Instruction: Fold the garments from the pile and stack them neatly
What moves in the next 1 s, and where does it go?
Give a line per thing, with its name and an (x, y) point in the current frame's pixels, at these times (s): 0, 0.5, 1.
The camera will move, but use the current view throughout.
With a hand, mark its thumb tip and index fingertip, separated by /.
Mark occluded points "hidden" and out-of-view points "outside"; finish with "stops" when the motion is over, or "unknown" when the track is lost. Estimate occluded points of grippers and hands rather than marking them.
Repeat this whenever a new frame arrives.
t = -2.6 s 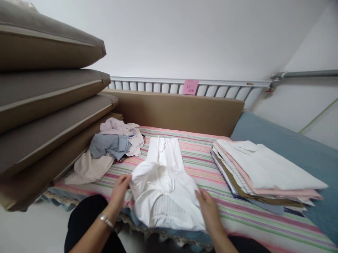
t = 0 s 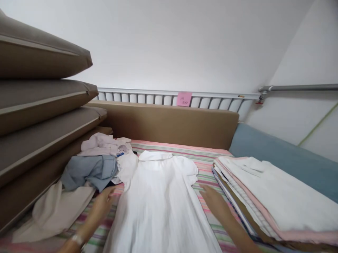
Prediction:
white blouse with ties: (160, 204) (165, 222) (162, 218)
right hand: (202, 191)/(199, 187) (223, 247)/(218, 245) (212, 237)/(208, 223)

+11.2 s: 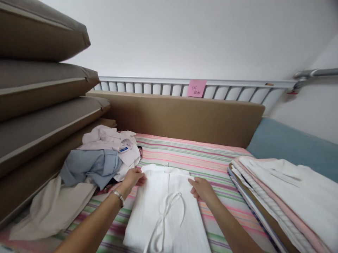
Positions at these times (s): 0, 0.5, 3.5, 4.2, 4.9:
white blouse with ties: (166, 209) (166, 205) (170, 183) (164, 252) (164, 247)
left hand: (147, 173)/(142, 174) (148, 169)/(146, 162) (131, 177)/(132, 170) (116, 239)/(121, 225) outside
right hand: (188, 179)/(191, 184) (183, 174)/(187, 169) (200, 180)/(195, 171) outside outside

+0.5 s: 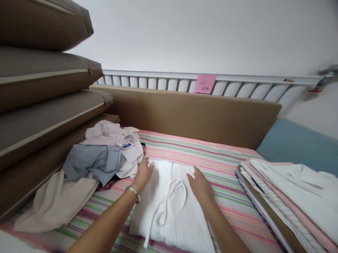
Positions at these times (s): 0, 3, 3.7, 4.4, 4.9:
white blouse with ties: (170, 205) (178, 186) outside (167, 250) (167, 250)
left hand: (152, 167)/(150, 159) (135, 177)/(136, 169) (118, 238)/(123, 223) outside outside
right hand: (189, 174)/(193, 169) (214, 186)/(206, 174) outside outside outside

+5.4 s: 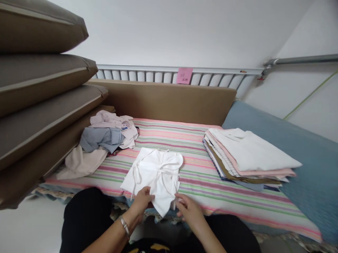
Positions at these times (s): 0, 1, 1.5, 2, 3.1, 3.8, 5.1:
left hand: (157, 197)/(155, 192) (139, 175)/(140, 167) (140, 175)/(141, 167) (140, 176)/(141, 167) (140, 176)/(141, 167) (146, 169)/(148, 160) (134, 187)/(136, 192)
right hand: (176, 201)/(173, 195) (189, 168)/(185, 161) (177, 154)/(174, 152) (182, 156)/(179, 153) (176, 159)/(173, 153) (178, 158)/(174, 153) (170, 194)/(174, 195)

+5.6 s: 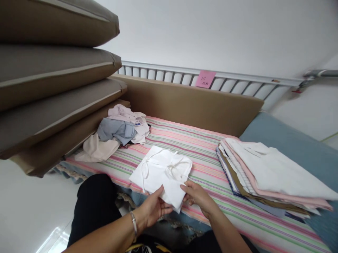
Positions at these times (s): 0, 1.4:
left hand: (163, 184)/(172, 192) (151, 178)/(155, 168)
right hand: (180, 185)/(182, 189) (180, 182)/(179, 177)

